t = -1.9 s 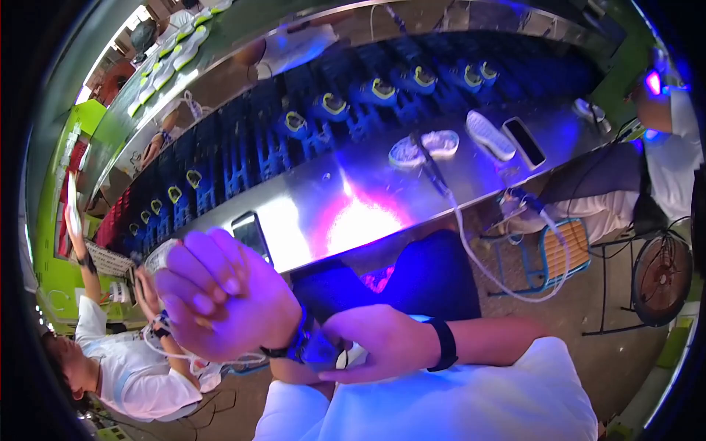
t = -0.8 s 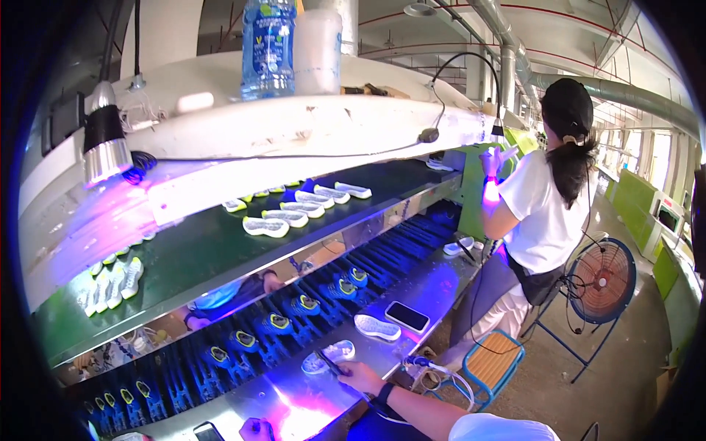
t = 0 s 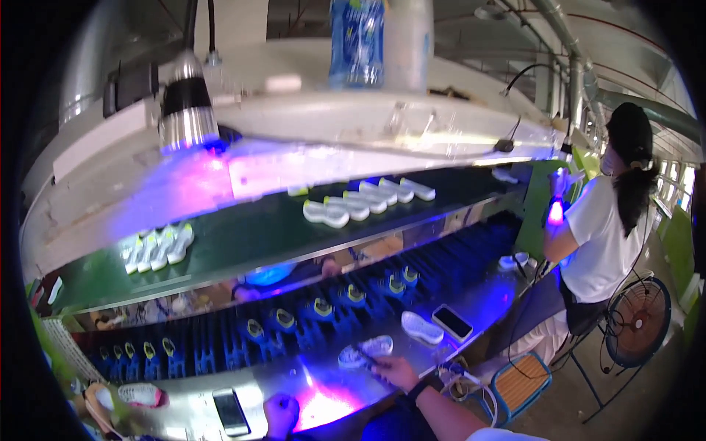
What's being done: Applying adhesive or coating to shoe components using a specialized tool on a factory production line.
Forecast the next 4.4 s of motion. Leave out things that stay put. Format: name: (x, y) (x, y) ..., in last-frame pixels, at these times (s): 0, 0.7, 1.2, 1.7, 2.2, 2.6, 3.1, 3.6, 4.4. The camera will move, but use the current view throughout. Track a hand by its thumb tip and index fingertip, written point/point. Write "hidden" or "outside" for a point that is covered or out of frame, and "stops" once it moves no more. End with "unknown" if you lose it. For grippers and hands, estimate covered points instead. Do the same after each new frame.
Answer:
black adhesive brush with hose: (370, 361) (381, 350) (389, 346) (389, 343) (389, 343) (393, 344) (385, 358) (379, 379) (391, 393)
blue shoe upper with yellow collar: (285, 321) (285, 321) (285, 321) (285, 321) (278, 323) (302, 328) (319, 385) (355, 401) (358, 406)
left hand: (295, 399)/(293, 406) (361, 366)/(349, 348) (252, 319)/(245, 312) (284, 304)/(274, 294) (278, 315)/(267, 319) (285, 329)/(293, 327) (331, 397)/(314, 374) (346, 409)/(351, 399) (349, 412)/(357, 401)
right hand: (376, 369)/(374, 361) (386, 360)/(384, 359) (392, 360)/(390, 356) (394, 360)/(391, 354) (393, 359)/(391, 355) (394, 357)/(393, 353) (392, 370)/(390, 362) (388, 387)/(381, 373) (399, 398)/(389, 386)

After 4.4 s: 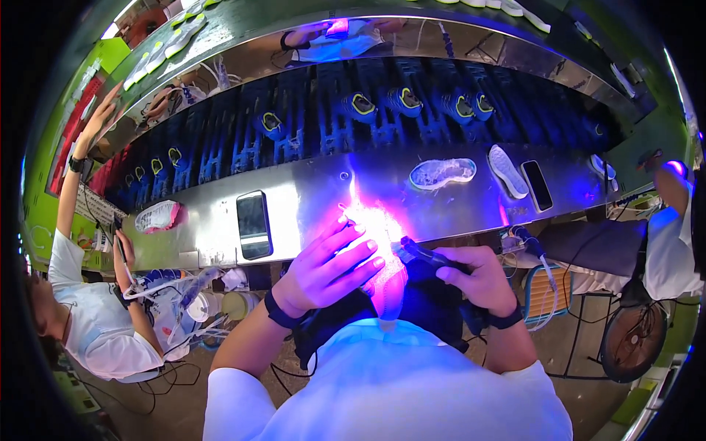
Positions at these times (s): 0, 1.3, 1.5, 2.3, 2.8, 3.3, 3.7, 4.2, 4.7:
black adhesive brush with hose: (430, 258) (430, 265) (432, 263) (424, 239) (419, 256) (434, 258) (440, 245) (422, 235) (425, 239)
blue shoe upper with yellow collar: (381, 268) (374, 242) (371, 242) (376, 259) (373, 253) (372, 239) (379, 232) (375, 247) (375, 247)
left hand: (365, 272)/(381, 261) (352, 258)/(368, 223) (350, 258)/(362, 223) (385, 286)/(380, 253) (380, 272)/(378, 252) (378, 251)/(374, 236) (375, 231)/(384, 240) (356, 248)/(375, 250) (363, 247)/(400, 253)
right hand: (438, 270)/(432, 247) (433, 282)/(428, 265) (432, 279)/(432, 257) (433, 257)/(425, 235) (426, 272)/(420, 251) (446, 272)/(439, 251) (452, 260)/(447, 237) (450, 245)/(438, 223) (440, 251)/(430, 230)

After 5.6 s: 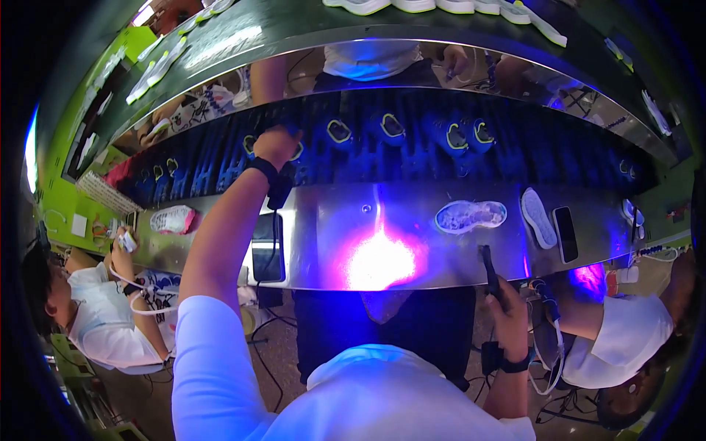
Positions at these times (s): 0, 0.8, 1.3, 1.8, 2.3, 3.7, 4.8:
black adhesive brush with hose: (492, 276) (498, 270) (476, 266) (437, 299) (450, 330) (462, 318) (462, 323)
blue shoe upper with yellow collar: (290, 147) (271, 157) stops
blue shoe upper with yellow collar: (392, 128) (382, 134) (359, 249) (378, 347) (395, 338) (395, 314) (416, 308)
left hand: (303, 133)/(288, 138) (386, 124)/(376, 130) (367, 249)/(359, 217) (367, 338)/(380, 340) (379, 335)/(395, 332) (388, 324)/(394, 289) (419, 322)/(413, 308)
right hand: (492, 301)/(496, 278) (494, 297)/(499, 275) (473, 286)/(479, 262) (450, 320)/(453, 290) (458, 348)/(456, 322) (468, 333)/(465, 312) (464, 335)/(463, 312)

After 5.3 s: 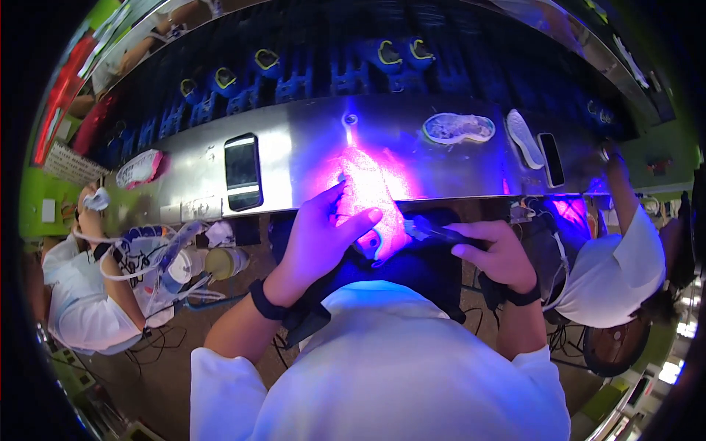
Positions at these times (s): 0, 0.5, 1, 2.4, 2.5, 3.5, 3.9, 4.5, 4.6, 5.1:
black adhesive brush with hose: (439, 234) (447, 219) (437, 205) (442, 198) (445, 203) (406, 183) (430, 164) (471, 197) (485, 191) (470, 219)
blue shoe upper with yellow collar: (370, 206) (374, 203) (378, 216) (385, 213) (384, 213) (356, 184) (375, 193) (359, 140) (377, 162) (374, 205)
left hand: (379, 216)/(366, 199) (365, 192)/(377, 210) (355, 200)/(391, 208) (369, 210)/(408, 221) (369, 210)/(407, 220) (320, 180)/(358, 160) (350, 203)/(362, 163) (369, 182)/(339, 117) (371, 195)/(365, 138) (347, 219)/(369, 215)
right hand: (456, 252)/(448, 228) (461, 240)/(456, 210) (463, 226)/(450, 196) (451, 214)/(444, 186) (452, 219)/(444, 192) (429, 219)/(435, 181) (447, 201)/(461, 163) (474, 221)/(480, 197) (485, 216)/(490, 195) (482, 247)/(486, 211)

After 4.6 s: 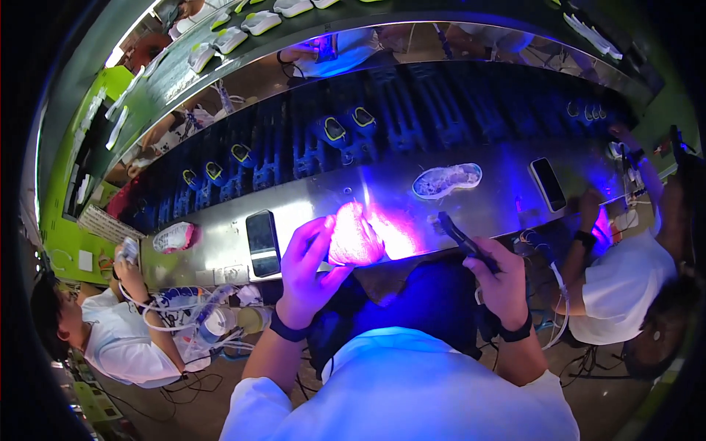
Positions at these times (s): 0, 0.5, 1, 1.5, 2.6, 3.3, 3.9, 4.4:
black adhesive brush with hose: (463, 240) (437, 273) (423, 277) (478, 237) (475, 227) (459, 229) (448, 248) (451, 256)
blue shoe upper with yellow collar: (353, 236) (335, 279) (313, 284) (297, 153) (268, 155) stops
blue shoe upper with yellow collar: (363, 119) (363, 119) (363, 119) (363, 119) (363, 140) (364, 223) (385, 293) (407, 260)
left hand: (355, 262)/(336, 220) (336, 284)/(346, 281) (338, 300)/(348, 301) (306, 156)/(287, 147) (368, 174)/(359, 135) (360, 227)/(362, 219) (389, 283)/(387, 262) (394, 277)/(410, 266)
right hand: (466, 264)/(469, 243) (453, 296)/(450, 265) (439, 299)/(432, 268) (483, 261)/(483, 236) (477, 249)/(478, 228) (467, 250)/(466, 231) (460, 265)/(459, 245) (461, 269)/(459, 251)

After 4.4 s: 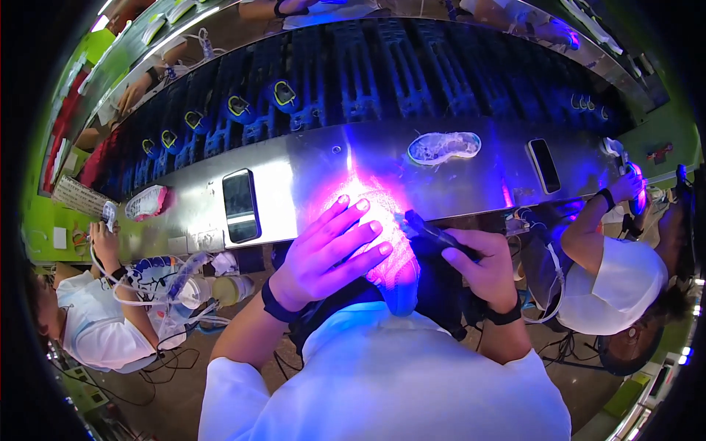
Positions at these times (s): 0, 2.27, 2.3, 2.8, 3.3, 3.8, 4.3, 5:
black adhesive brush with hose: (437, 236) (437, 205) (436, 205) (425, 219) (420, 220) (448, 228) (449, 226) (420, 220)
blue shoe upper with yellow collar: (386, 248) (378, 217) (378, 218) (364, 245) (371, 239) (381, 206) (363, 204) (348, 233)
left hand: (368, 259)/(388, 246) (387, 262)/(370, 218) (387, 264)/(369, 219) (378, 265)/(374, 252) (382, 259)/(379, 238) (392, 227)/(371, 199) (381, 212)/(371, 200) (335, 215)/(357, 236)
right hand: (448, 252)/(446, 230) (445, 222)/(442, 204) (442, 221)/(439, 202) (432, 241)/(428, 219) (431, 240)/(427, 221) (454, 246)/(451, 227) (456, 243)/(453, 222) (441, 235)/(432, 210)

